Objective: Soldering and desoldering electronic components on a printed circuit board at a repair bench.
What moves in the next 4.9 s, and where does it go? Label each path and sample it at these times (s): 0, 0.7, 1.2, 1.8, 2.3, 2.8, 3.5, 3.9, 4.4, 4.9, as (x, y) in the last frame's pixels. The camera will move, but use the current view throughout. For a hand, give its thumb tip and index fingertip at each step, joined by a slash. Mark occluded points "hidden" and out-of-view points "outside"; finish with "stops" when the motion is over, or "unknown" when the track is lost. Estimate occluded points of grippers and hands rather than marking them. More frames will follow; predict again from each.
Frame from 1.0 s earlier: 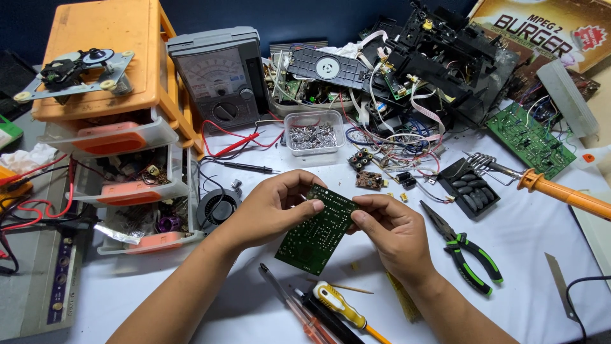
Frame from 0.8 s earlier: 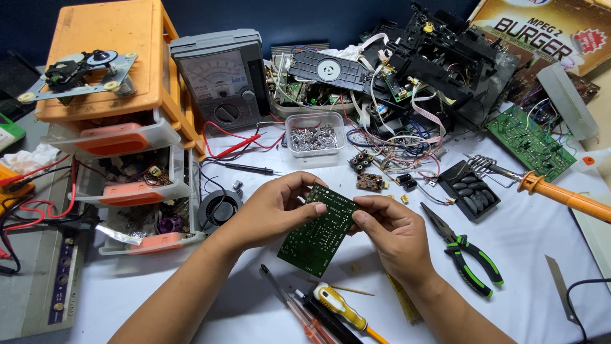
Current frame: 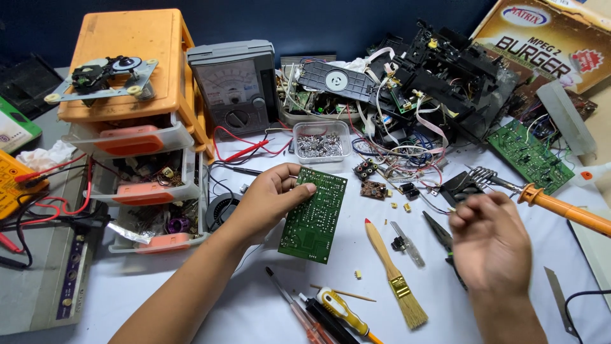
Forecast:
green and brown circuit board: (313, 215) (313, 213) (314, 212) (319, 214) (321, 223) (317, 231) (325, 209) (337, 191) (339, 190) (341, 197)
orange soldering iron: (552, 204) (553, 205) (573, 211) (575, 205) (448, 230) (433, 230) (453, 222) (468, 213) (471, 214) (472, 216)
left hand: (312, 187)/(306, 176) (312, 185)/(304, 177) (311, 186)/(303, 175) (314, 191)/(318, 180) (320, 200)/(319, 194) (320, 199)/(311, 188) (324, 204)/(321, 190) (332, 217)/(336, 214) (324, 208)/(327, 210) (321, 209)/(334, 199)
right hand: (479, 205)/(491, 199) (590, 221)/(588, 208) (606, 224)/(595, 211) (595, 223)/(596, 205) (433, 241)/(450, 222) (422, 237)/(430, 221) (448, 227)/(456, 214) (465, 214)/(470, 206) (466, 217)/(472, 206) (469, 217)/(474, 208)

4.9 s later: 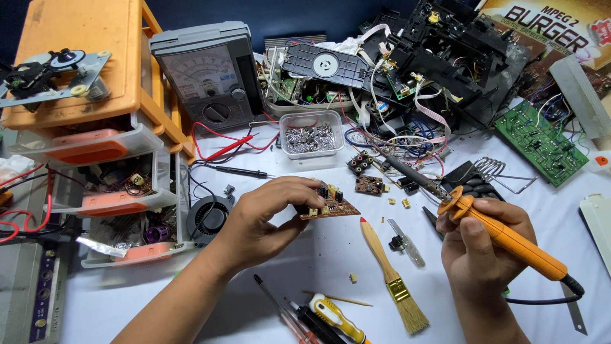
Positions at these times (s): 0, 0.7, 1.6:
green and brown circuit board: (327, 203) (318, 206) (315, 208)
left hand: (306, 215)/(319, 206) (297, 219)/(310, 207) (295, 222)/(309, 205)

